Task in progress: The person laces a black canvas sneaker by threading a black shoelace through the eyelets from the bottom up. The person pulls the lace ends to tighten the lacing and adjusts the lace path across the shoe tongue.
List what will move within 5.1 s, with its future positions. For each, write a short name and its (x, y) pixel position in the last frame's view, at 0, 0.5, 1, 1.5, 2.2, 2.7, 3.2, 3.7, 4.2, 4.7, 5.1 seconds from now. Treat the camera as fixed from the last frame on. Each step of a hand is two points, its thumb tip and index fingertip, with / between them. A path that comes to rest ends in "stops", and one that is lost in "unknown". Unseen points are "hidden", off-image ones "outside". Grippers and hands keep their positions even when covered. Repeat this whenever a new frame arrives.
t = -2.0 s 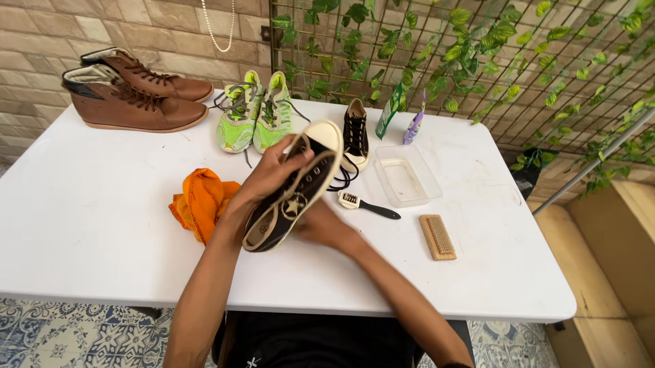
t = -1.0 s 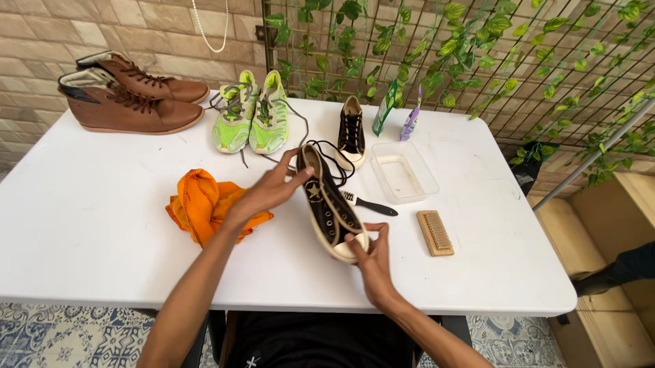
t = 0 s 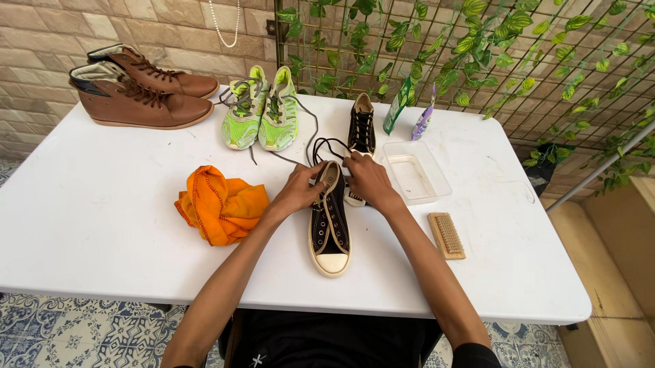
black shoelace: (330, 148) (328, 151) (334, 151) (323, 163) (305, 162) (307, 162) (306, 163) (310, 162) stops
left hand: (322, 182)/(323, 163) (325, 186)/(323, 167) (334, 118)/(336, 108) (315, 146)/(324, 142) (305, 233)/(300, 236) (308, 238)/(302, 240) (311, 237)/(307, 239) (315, 238)/(313, 240) (321, 240)/(317, 242) (322, 240)/(319, 239) (321, 239)/(319, 236)
right hand: (349, 176)/(347, 168) (354, 157)/(354, 156) (342, 135)/(339, 136) (343, 169)/(336, 164) (331, 236)/(330, 235) (336, 241)/(337, 241) (340, 241)/(336, 241) (341, 243)/(333, 239) (329, 245)/(328, 240) stops

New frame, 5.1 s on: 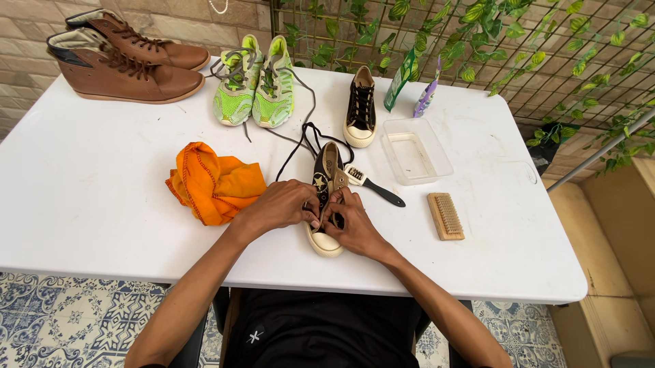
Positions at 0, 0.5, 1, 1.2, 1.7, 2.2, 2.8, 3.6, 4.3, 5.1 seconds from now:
left hand: (316, 221)/(314, 218) (323, 223)/(325, 214) (318, 224)/(321, 222) (314, 214)/(311, 219) (312, 216)/(305, 219) (304, 210)/(297, 217) (310, 208)/(305, 210) (300, 210)/(293, 216) (306, 226)/(301, 224) (283, 197)/(279, 181)
right hand: (323, 227)/(325, 223) (333, 225)/(331, 220) (341, 220)/(340, 217) (334, 224)/(339, 216) (329, 206)/(329, 168) (347, 199)/(339, 201) (334, 205)/(325, 196) (327, 212)/(325, 215) (329, 183)/(327, 190) (334, 184)/(327, 173)

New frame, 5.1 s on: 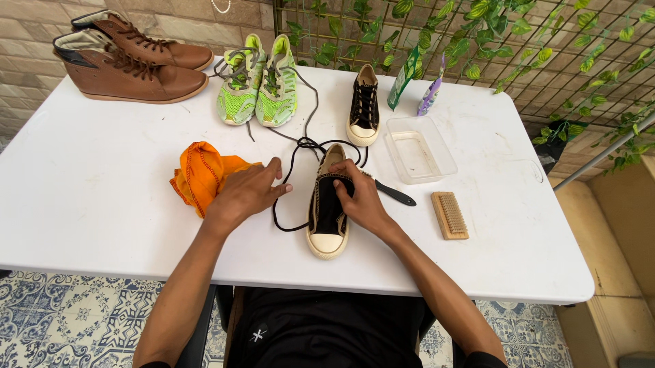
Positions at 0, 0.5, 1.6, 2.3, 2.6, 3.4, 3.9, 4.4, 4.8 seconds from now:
black shoelace: (302, 146) (302, 145) (323, 164) (352, 166) (330, 177) (328, 164) (335, 174) (306, 163) (295, 214)
left hand: (287, 196)/(283, 180) (287, 194)/(290, 175) (323, 175)/(321, 163) (304, 212)/(306, 200) (330, 150)/(335, 145) (317, 189)/(315, 207) (295, 217)/(279, 229) (233, 188)/(223, 209) (246, 219)/(240, 223)
right hand: (338, 183)/(330, 172) (332, 188)/(330, 177) (330, 153)/(318, 143) (415, 92)/(420, 80) (362, 118)/(373, 102) (364, 107)/(344, 119) (402, 53)/(385, 59) (495, 64)/(476, 71) (494, 91)/(479, 100)

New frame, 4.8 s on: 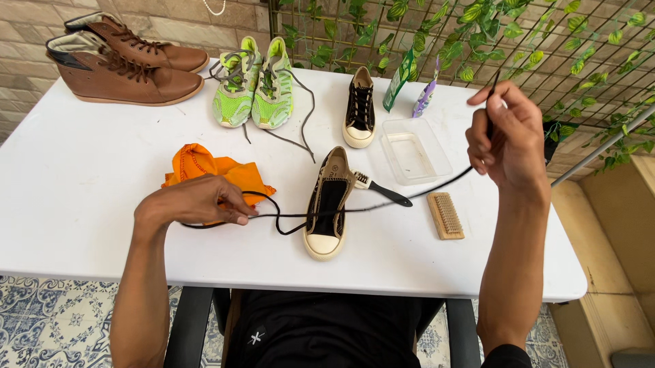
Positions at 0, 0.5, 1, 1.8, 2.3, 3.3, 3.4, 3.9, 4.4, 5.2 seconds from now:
black shoelace: (297, 215) (278, 257) (275, 261) (276, 260) (221, 239) (272, 274) (273, 274) (277, 272) (303, 172) (313, 224)
left hand: (248, 220)/(241, 224) (338, 209)/(329, 216) (344, 210)/(342, 220) (340, 216)/(344, 220) (337, 221)/(338, 224) (242, 140)/(241, 131) (272, 150)/(275, 141) (333, 203)/(330, 204) (242, 129)/(249, 116) (314, 182)/(318, 179)
right hand: (493, 92)/(478, 100) (391, 188)/(380, 181) (364, 221)/(366, 225) (359, 220)/(362, 225) (348, 200)/(346, 193) (359, 202)/(357, 204) (357, 201)/(352, 205) (354, 218)/(345, 213) (356, 223)/(341, 209) (349, 227)/(340, 212)

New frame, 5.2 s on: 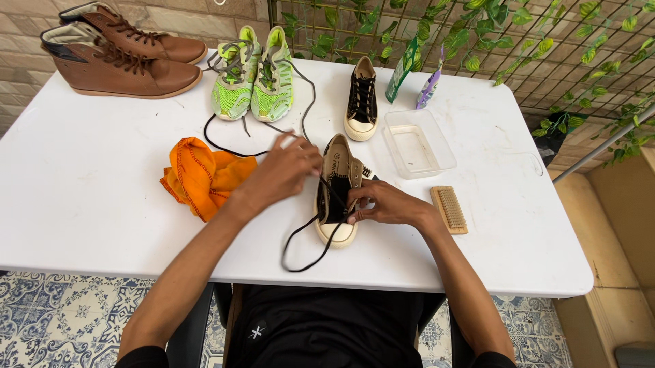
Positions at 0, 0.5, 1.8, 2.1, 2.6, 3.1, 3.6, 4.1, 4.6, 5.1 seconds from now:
black shoelace: (312, 220) (287, 168) (258, 153) (259, 153) (260, 140) (283, 141) (325, 155) (361, 174) (357, 167) (409, 156)
left hand: (313, 177)/(317, 174) (257, 153)/(274, 137) (332, 203)/(334, 198) (331, 199)/(334, 193) (296, 150)/(288, 147) (265, 110)/(271, 102) (346, 183)/(362, 185) (292, 220)/(291, 230) (264, 203)/(267, 217) (366, 92)/(380, 77)
right hand: (348, 223)/(340, 208) (352, 224)/(345, 209) (353, 216)/(347, 210) (354, 214)/(346, 212) (340, 189)/(337, 181) (342, 215)/(348, 217) (341, 142)/(331, 170) (470, 80)/(451, 88) (528, 70)/(505, 76) (466, 89)/(464, 78)

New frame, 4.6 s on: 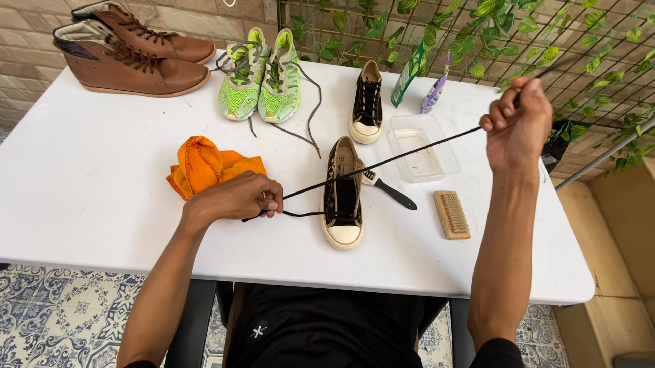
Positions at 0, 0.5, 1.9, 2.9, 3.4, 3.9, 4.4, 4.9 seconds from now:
black shoelace: (363, 170) (417, 160) (310, 181) (274, 154) (276, 155) (280, 157) stops
left hand: (270, 204)/(274, 217) (378, 97)/(392, 82) (244, 99)/(239, 87) (322, 189)/(316, 189) (332, 193)/(336, 189) (319, 205)/(320, 209) stops
right hand: (533, 78)/(510, 83) (474, 96)/(471, 85) (423, 144)/(408, 130) (340, 194)/(342, 195) (337, 198)/(340, 198) (346, 199)/(343, 201) (345, 200)/(342, 199) (346, 202)/(341, 206)

